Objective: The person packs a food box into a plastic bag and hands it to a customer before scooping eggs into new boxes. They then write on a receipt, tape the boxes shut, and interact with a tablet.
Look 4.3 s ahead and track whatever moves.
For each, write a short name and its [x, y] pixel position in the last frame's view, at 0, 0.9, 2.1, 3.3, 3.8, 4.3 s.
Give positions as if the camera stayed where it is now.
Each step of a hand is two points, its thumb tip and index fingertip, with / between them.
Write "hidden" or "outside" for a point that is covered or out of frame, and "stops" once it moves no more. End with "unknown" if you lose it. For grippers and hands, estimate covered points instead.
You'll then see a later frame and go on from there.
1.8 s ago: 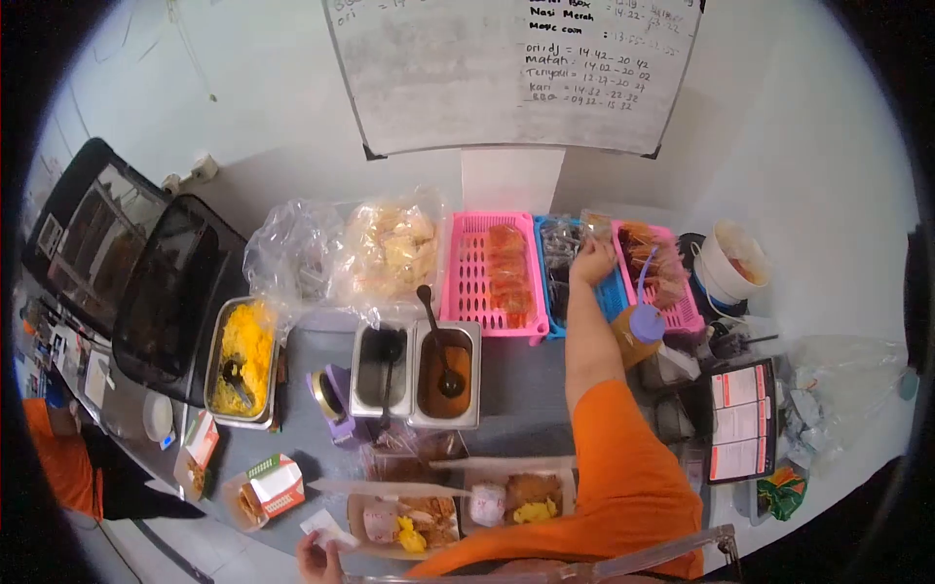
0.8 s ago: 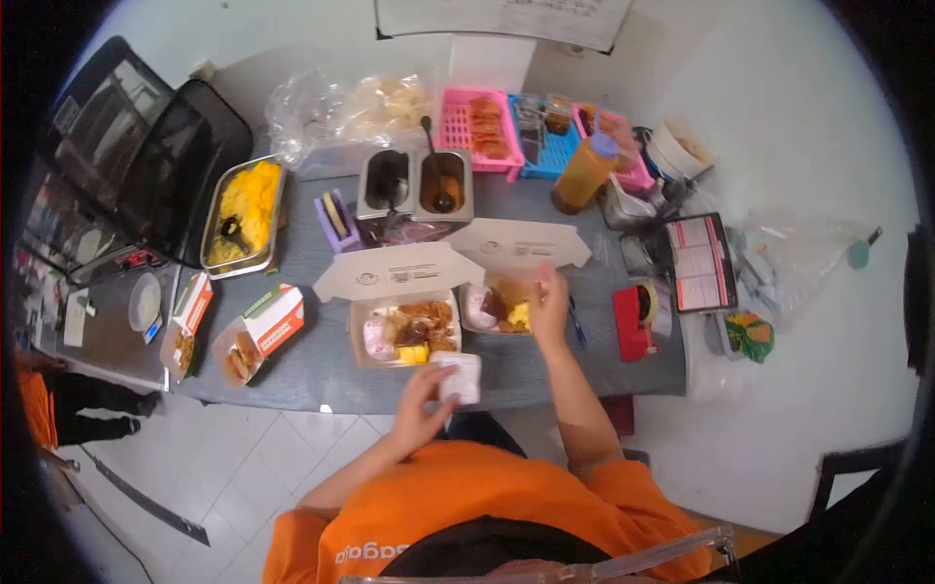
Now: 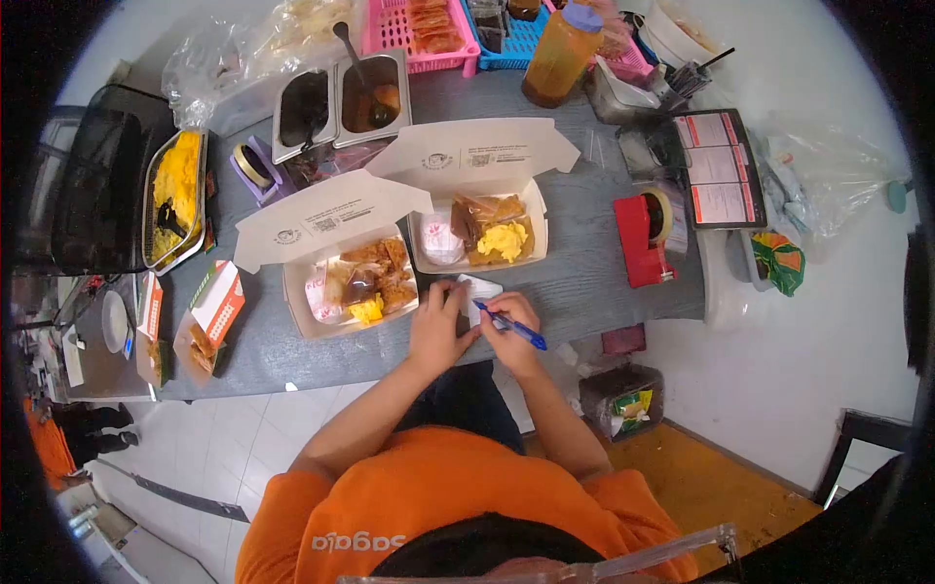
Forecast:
blue pen: [511, 326] [518, 317] [510, 353] [502, 366] [507, 373] [496, 376]
left hand: [477, 330]/[466, 287] [476, 346]/[466, 300] [482, 349]/[477, 301] stops
right hand: [486, 311]/[497, 306] [506, 303]/[511, 289] [506, 339]/[513, 335] [491, 353]/[497, 350] [495, 357]/[500, 354] [489, 362]/[495, 357]

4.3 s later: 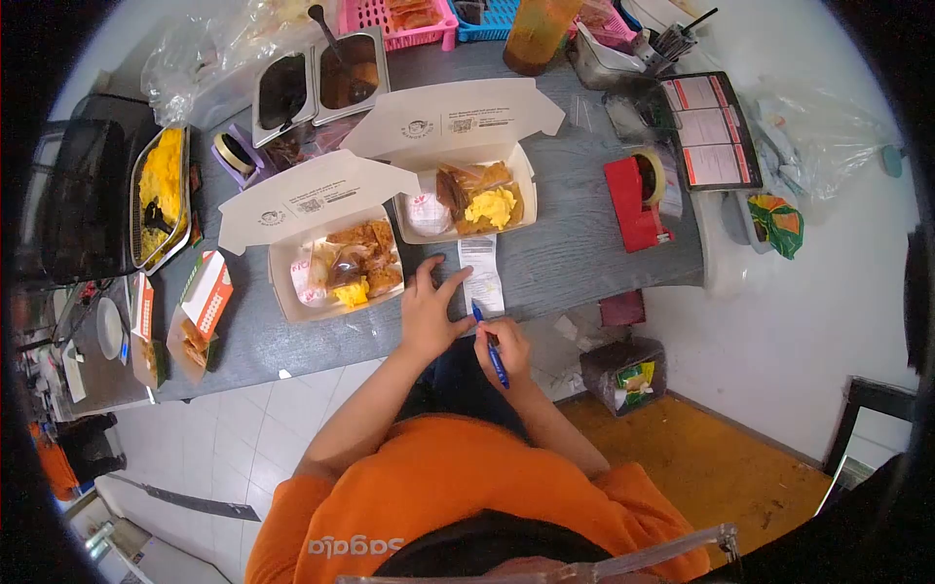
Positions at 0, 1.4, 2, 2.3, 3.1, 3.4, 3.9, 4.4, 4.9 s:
blue pen: [491, 347] [497, 350] [502, 348] [507, 351] [492, 249] stops
left hand: [472, 322]/[468, 271] [471, 317]/[468, 273] [473, 320]/[469, 273] [472, 320]/[469, 273] [470, 324]/[452, 287] [477, 325]/[463, 290] [464, 313]/[447, 294] [435, 335]/[422, 323] [432, 366]/[419, 357]
right hand: [483, 333]/[489, 327] [487, 338]/[493, 332] [491, 333]/[498, 328] [496, 336]/[502, 333] [508, 279]/[506, 259] [584, 201]/[579, 191] [575, 5]/[584, 5] [585, 11]/[596, 5] outside

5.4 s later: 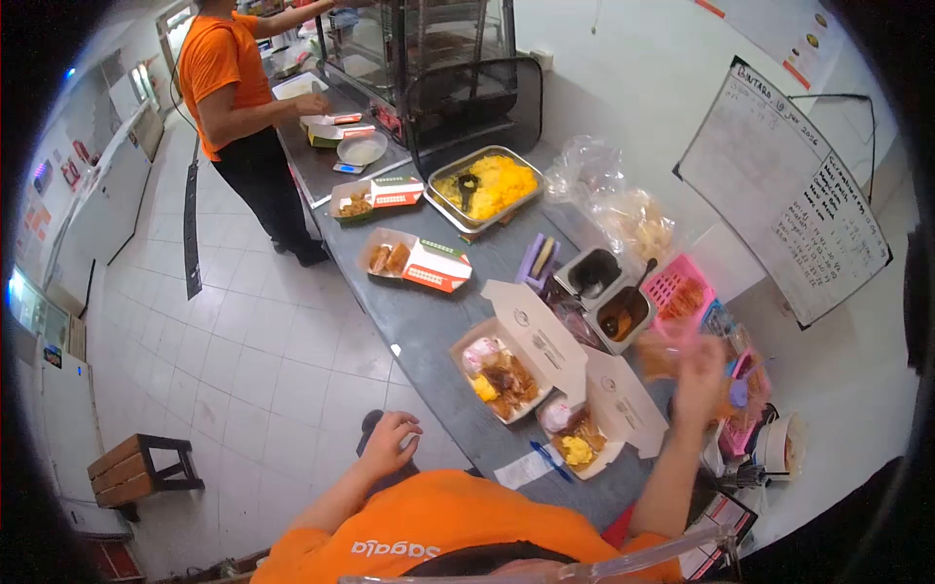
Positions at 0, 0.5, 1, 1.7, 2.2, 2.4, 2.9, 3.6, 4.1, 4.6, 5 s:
clear round plastic tub: hidden hidden hidden [430, 349] [396, 382] [402, 398] [401, 405] [433, 378] [389, 356] hidden hidden
small dark seaweed packet: hidden hidden hidden hidden hidden hidden [414, 408] [411, 386] [348, 405] [311, 264] [374, 222]
small red sauce sachet: [665, 355] [406, 250] hidden hidden hidden hidden hidden hidden hidden hidden hidden
left hand: [415, 440]/[417, 432] [304, 342]/[306, 337] [372, 318]/[375, 301] [372, 326]/[369, 314] [374, 387]/[384, 375] [375, 398]/[386, 382] [377, 405]/[389, 384] [418, 371]/[421, 368] [335, 402]/[342, 408] [298, 269]/[301, 272] [360, 224]/[362, 226]
right hand: [688, 347]/[692, 343] [409, 253]/[421, 249] [387, 436]/[391, 437] [444, 360]/[455, 358] [410, 405]/[421, 401] [403, 400]/[408, 396] [423, 404]/[429, 398] [415, 387]/[420, 381] [352, 400]/[355, 394] [351, 312]/[361, 311] [405, 275]/[428, 279]

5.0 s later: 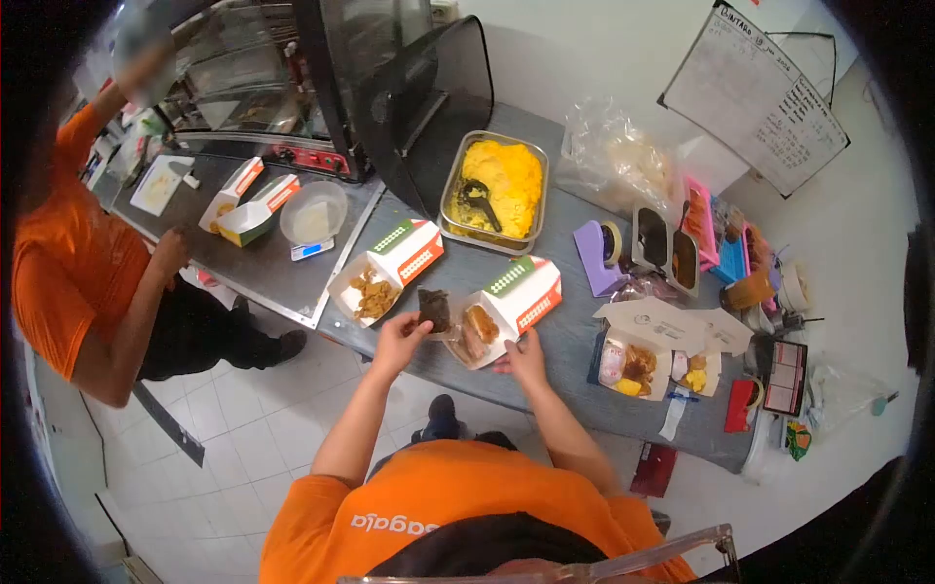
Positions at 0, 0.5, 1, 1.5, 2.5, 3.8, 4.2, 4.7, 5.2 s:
small white, green and orange snack box: [501, 311] [495, 303] [502, 311] [496, 315] [486, 344] [522, 306] stops
small white, green and orange snack box: [386, 272] [386, 272] [388, 262] [390, 273] [390, 273] [407, 328] [409, 328] [421, 330] [440, 328]
small dark seaweed packet: [434, 310] [354, 286] [369, 293] [385, 300] [385, 300] hidden hidden hidden hidden
left hand: [429, 327]/[426, 323] [338, 297]/[331, 282] [404, 303]/[393, 283] [488, 277]/[471, 254] [470, 367]/[462, 370] [375, 363]/[373, 349] [388, 358]/[386, 357] [407, 370]/[402, 368] [429, 366]/[420, 298]
right hand: [504, 342]/[521, 327] [483, 353]/[498, 335] [523, 317]/[540, 299] [516, 287]/[539, 265] [493, 377]/[490, 351] [439, 342]/[425, 317] [439, 360]/[425, 341] [430, 360]/[421, 333] [617, 267]/[631, 257]

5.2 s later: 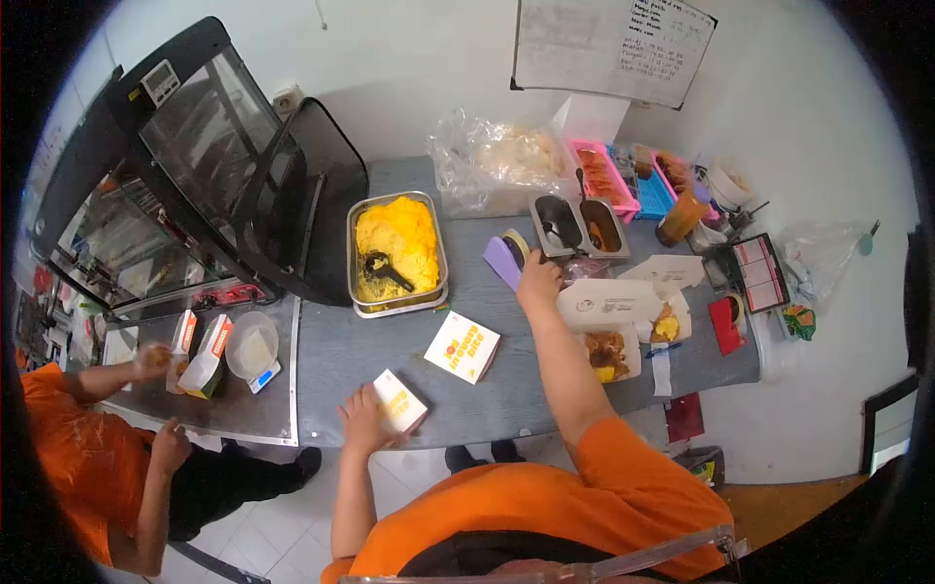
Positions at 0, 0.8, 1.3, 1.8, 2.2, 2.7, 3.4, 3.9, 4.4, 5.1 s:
small white, green and orange snack box: [462, 346] [462, 346] [462, 346] [462, 346] [462, 346] [462, 346] [457, 362] [476, 387] [493, 418] [486, 396]
small white, green and orange snack box: [394, 404] [396, 413] [398, 418] [417, 412] [435, 424] [391, 411] [394, 411] [394, 411] [391, 411] [437, 418]
purple tape dispenser: [510, 258] [472, 323] stops
left hand: [402, 440]/[366, 386] [414, 420]/[361, 412] [404, 419]/[390, 417] [415, 414]/[408, 407] [420, 424]/[431, 417] [407, 402]/[374, 391] [453, 375]/[445, 375] [459, 408]/[468, 399] [439, 408]/[409, 398] [473, 439]/[469, 394]
right hand: [532, 271]/[542, 255] [493, 338]/[494, 343] [504, 332]/[511, 312] [495, 379]/[495, 339] [446, 424]/[440, 377] [449, 397]/[441, 354] [495, 387]/[491, 367] [492, 394]/[498, 399] [509, 413]/[510, 381] [561, 386]/[574, 370]

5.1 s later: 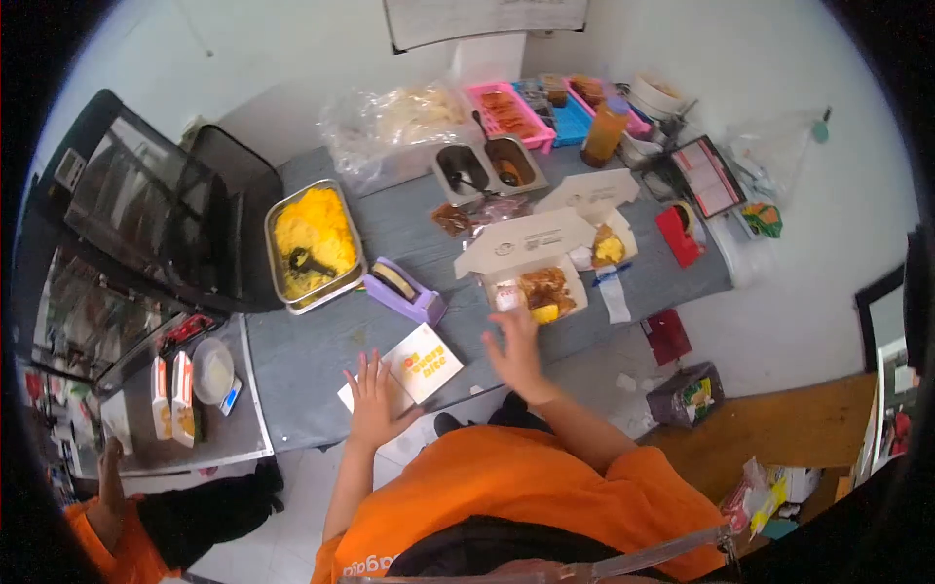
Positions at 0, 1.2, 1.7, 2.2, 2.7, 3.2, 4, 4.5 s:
white paper receipt: [612, 295] [612, 295] [612, 295] [612, 295] [612, 295] [590, 300] [580, 311] [581, 310]
orange Mang Katsu meal box: [535, 293] [546, 313] [553, 318] [554, 319] [551, 316] [582, 307] stops
left hand: [414, 408]/[394, 364] [513, 343]/[491, 321] [528, 342]/[500, 318] [558, 364]/[533, 316] [551, 357]/[534, 320] [595, 339]/[578, 315] [594, 328]/[583, 310] [591, 326]/[584, 307]
right hand: [489, 335]/[499, 315] [583, 309]/[578, 287] [581, 296]/[569, 270] [585, 336]/[562, 297] [606, 322]/[597, 292] [610, 315]/[604, 293] [685, 261]/[680, 264] [685, 260]/[692, 252]

